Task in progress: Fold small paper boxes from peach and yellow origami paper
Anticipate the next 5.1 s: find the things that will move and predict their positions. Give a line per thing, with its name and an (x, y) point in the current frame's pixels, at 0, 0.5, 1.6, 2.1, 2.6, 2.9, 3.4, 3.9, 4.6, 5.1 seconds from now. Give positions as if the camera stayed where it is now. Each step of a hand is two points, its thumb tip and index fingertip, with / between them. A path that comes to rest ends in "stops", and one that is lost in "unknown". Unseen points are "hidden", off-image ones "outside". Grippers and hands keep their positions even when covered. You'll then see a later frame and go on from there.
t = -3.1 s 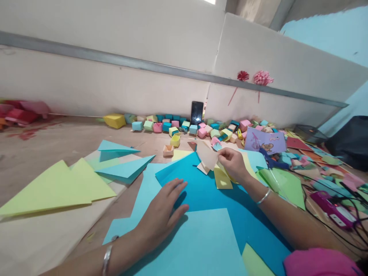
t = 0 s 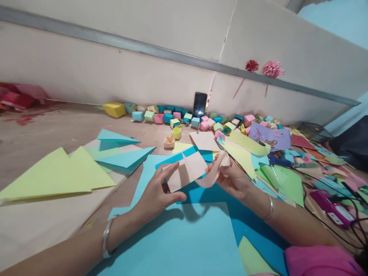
peach paper sheet folded into a strip: (187, 171) (191, 185) (193, 192) (186, 186) (187, 185) (189, 185) (189, 185) (186, 186) (191, 185) (192, 185)
small peach paper scrap: (214, 171) (184, 217) hidden hidden hidden hidden hidden hidden hidden hidden
left hand: (189, 195)/(183, 164) (181, 187)/(188, 176) (183, 193)/(186, 190) (173, 183)/(171, 188) unknown
right hand: (219, 169)/(216, 162) (208, 176)/(198, 169) (202, 191)/(198, 184) (201, 177)/(203, 182) (203, 180)/(207, 184) (203, 180)/(209, 184) (207, 182)/(211, 188) (210, 183)/(213, 189) (219, 184)/(218, 190) (218, 183)/(217, 187)

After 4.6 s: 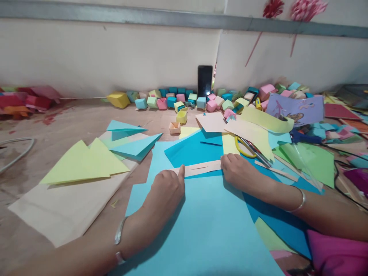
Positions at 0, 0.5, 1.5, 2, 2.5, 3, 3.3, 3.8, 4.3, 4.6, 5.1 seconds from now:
peach paper sheet folded into a strip: (199, 168) (200, 168) (200, 168) (187, 171) (193, 170) (196, 167) (197, 165) (197, 167) stops
left hand: (168, 184)/(181, 175) (184, 178)/(197, 164) (188, 176)/(194, 165) (152, 187)/(157, 192) (180, 171)/(176, 172) (178, 167)/(179, 165) (176, 165)/(177, 169) (176, 169)/(178, 173) unknown
right hand: (228, 166)/(227, 171) (227, 165)/(226, 168) (217, 168)/(216, 170) (214, 171)/(212, 174) (212, 170)/(211, 171) (214, 163)/(215, 163) (216, 160)/(218, 162) (217, 161)/(220, 166) (218, 167)/(222, 172) (224, 170)/(225, 173) (212, 171)/(205, 165)

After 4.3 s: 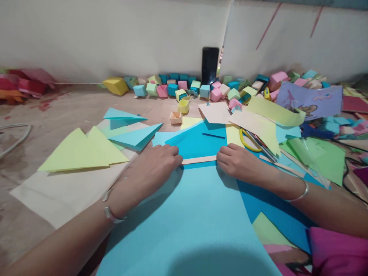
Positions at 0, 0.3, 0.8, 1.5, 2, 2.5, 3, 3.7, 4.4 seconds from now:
peach paper sheet folded into a strip: (199, 159) (200, 160) (200, 159) (199, 160) (196, 160) (197, 161) (192, 161) (199, 156) (198, 123)
right hand: (220, 160)/(224, 165) (226, 163)/(227, 166) (214, 164)/(206, 157) (235, 164)/(233, 171) (233, 166)/(232, 171) (233, 160)/(232, 166) (216, 155)/(220, 158) (223, 155)/(225, 159) (223, 144)/(222, 152)

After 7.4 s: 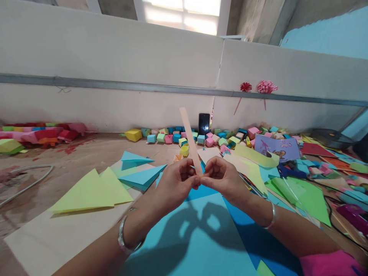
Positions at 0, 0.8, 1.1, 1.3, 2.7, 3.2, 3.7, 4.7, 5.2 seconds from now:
peach paper sheet folded into a strip: (191, 142) (201, 135) (207, 145) (204, 148) (206, 144) (220, 139) (202, 207) (206, 214) (199, 224)
left hand: (204, 178)/(201, 174) (199, 176)/(201, 175) (197, 177)/(200, 174) (198, 175)/(200, 174) (208, 176)/(207, 178) (206, 175)/(203, 176) (207, 179)/(201, 178) (210, 177)/(202, 171) (209, 182)/(206, 183)
right hand: (198, 181)/(208, 173) (205, 176)/(204, 176) (205, 177)/(204, 174) (206, 176)/(204, 174) (215, 185)/(205, 184) (203, 176)/(206, 175) (206, 181)/(207, 176) (204, 174)/(206, 173) (206, 183)/(208, 176)

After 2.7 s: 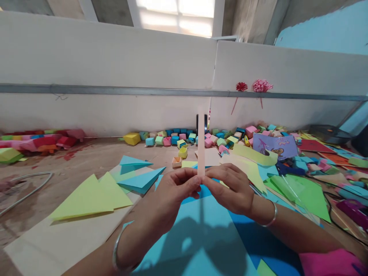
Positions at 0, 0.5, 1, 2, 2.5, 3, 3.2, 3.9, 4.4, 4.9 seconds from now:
peach paper sheet folded into a strip: (201, 146) (215, 140) (200, 209) (204, 216) (196, 226) (200, 226) (219, 167) (206, 144) (211, 151) (210, 203)
left hand: (204, 178)/(203, 180) (202, 176)/(200, 177) (204, 180)/(198, 180) (206, 178)/(199, 173) (206, 184)/(203, 184) (200, 172)/(196, 174) (200, 171)/(198, 173) (205, 177)/(200, 174) (205, 179)/(201, 178) (200, 185)/(197, 182)
right hand: (211, 186)/(200, 186) (199, 177)/(203, 177) (203, 182)/(204, 178) (201, 175)/(203, 174) (203, 184)/(205, 177) (204, 178)/(198, 180) (204, 175)/(201, 176) (199, 175)/(203, 173) (198, 177)/(207, 173) (201, 182)/(203, 180)

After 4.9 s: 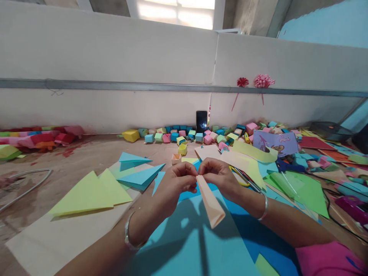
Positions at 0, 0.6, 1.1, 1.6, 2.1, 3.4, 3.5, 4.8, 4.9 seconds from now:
peach paper sheet folded into a strip: (209, 200) (200, 205) (195, 209) (194, 218) (196, 212) (193, 147) (195, 147) (206, 198) (210, 207)
left hand: (199, 182)/(196, 179) (197, 177)/(199, 179) (200, 173)/(199, 172) (198, 180)/(202, 180) (200, 174)/(197, 176) (201, 174)/(199, 173) (201, 174)/(198, 174) (201, 183)/(197, 178) (200, 182)/(197, 178)
right hand: (200, 179)/(203, 177) (196, 177)/(201, 174) (198, 177)/(201, 174) (202, 181)/(203, 176) (203, 176)/(201, 179) (200, 172)/(203, 169) (200, 172)/(201, 170) (204, 181)/(202, 178) (204, 179)/(202, 179)

